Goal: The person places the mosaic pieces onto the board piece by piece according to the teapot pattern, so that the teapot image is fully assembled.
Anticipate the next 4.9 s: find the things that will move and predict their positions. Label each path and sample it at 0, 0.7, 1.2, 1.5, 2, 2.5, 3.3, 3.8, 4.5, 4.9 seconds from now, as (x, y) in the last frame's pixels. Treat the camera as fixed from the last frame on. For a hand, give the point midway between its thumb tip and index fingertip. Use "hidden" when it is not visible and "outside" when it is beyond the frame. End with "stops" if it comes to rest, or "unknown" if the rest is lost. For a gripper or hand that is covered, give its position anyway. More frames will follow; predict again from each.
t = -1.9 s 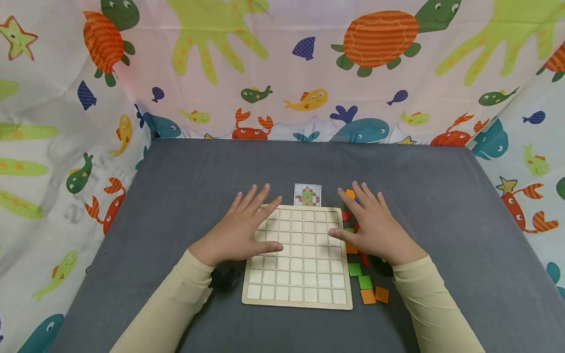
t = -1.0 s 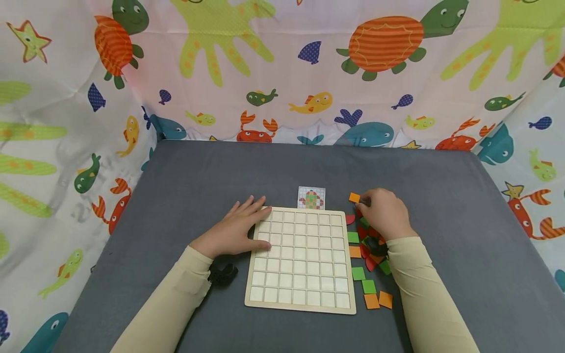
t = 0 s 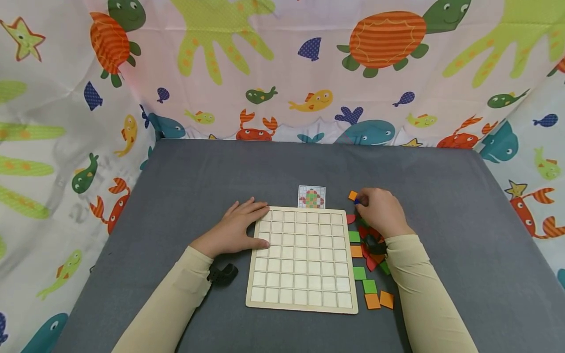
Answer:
blue semicircle tile: (357, 200) (343, 203) (320, 210) (309, 211) (303, 215) stops
right hand: (359, 205) (344, 202) (321, 210) (311, 211) (306, 214) (303, 219) (304, 221) (318, 210) (351, 195) (352, 197)

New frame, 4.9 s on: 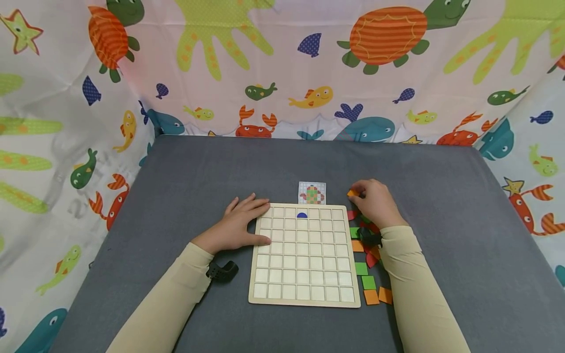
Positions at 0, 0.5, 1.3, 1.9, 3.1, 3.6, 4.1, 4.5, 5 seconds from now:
orange square tile: (351, 194) (346, 193) (310, 213) (302, 223) stops
right hand: (352, 194) (346, 193) (309, 215) (301, 225) (299, 227) (300, 228) (300, 228) (302, 227) (314, 220)

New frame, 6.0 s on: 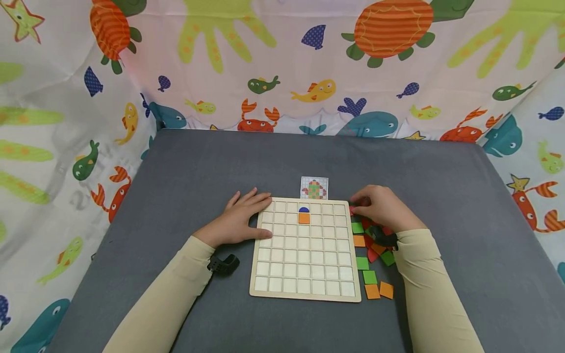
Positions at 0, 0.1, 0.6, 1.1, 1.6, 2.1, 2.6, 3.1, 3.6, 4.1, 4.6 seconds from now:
red quarter-circle tile: (352, 210) (353, 209) (356, 207) (345, 205) (336, 204) (328, 208) (319, 212) (317, 216) stops
right hand: (351, 206) (351, 209) (353, 210) (345, 206) (333, 202) (328, 211) (322, 213) (320, 217) (318, 219) stops

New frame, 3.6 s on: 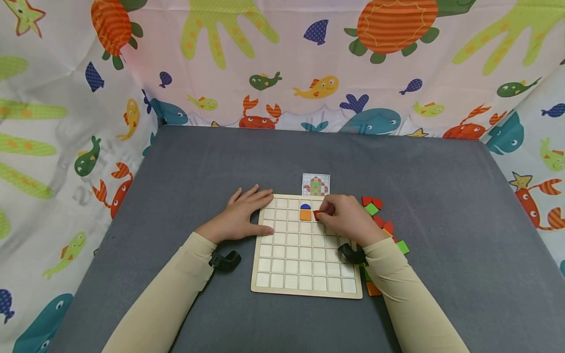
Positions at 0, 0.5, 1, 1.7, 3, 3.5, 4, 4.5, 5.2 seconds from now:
red quarter-circle tile: (366, 200) (366, 200) (366, 200) (366, 200) (365, 199) (366, 198) (363, 199) (357, 197) (334, 203)
right hand: (320, 216) (318, 218) (317, 218) (317, 219) (358, 198) (364, 199) (360, 202) (355, 196) (331, 201)

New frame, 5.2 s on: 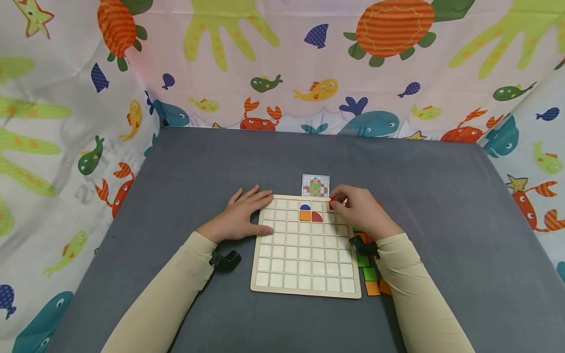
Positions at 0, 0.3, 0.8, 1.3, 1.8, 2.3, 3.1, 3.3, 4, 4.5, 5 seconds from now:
red quarter-circle tile: (333, 203) (319, 206) (298, 210) (292, 214) stops
right hand: (331, 201) (318, 207) (300, 209) (294, 213) (294, 214) (294, 215) (319, 214) (330, 214) (362, 208) (368, 210) (367, 211)

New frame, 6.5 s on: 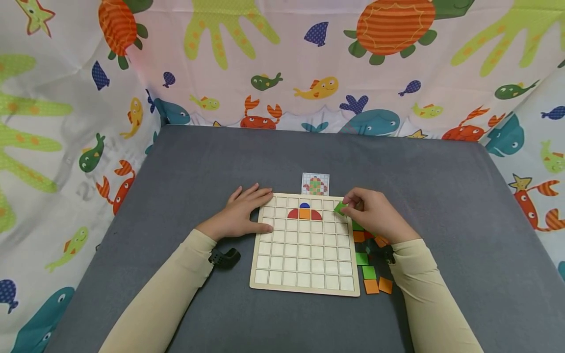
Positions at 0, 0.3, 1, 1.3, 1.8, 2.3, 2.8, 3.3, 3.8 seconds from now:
green square tile: (341, 208) (329, 214) (317, 225) stops
right hand: (343, 208) (332, 214) (320, 224) (319, 225) (318, 225) (318, 226) (318, 226) (328, 221) (350, 219)

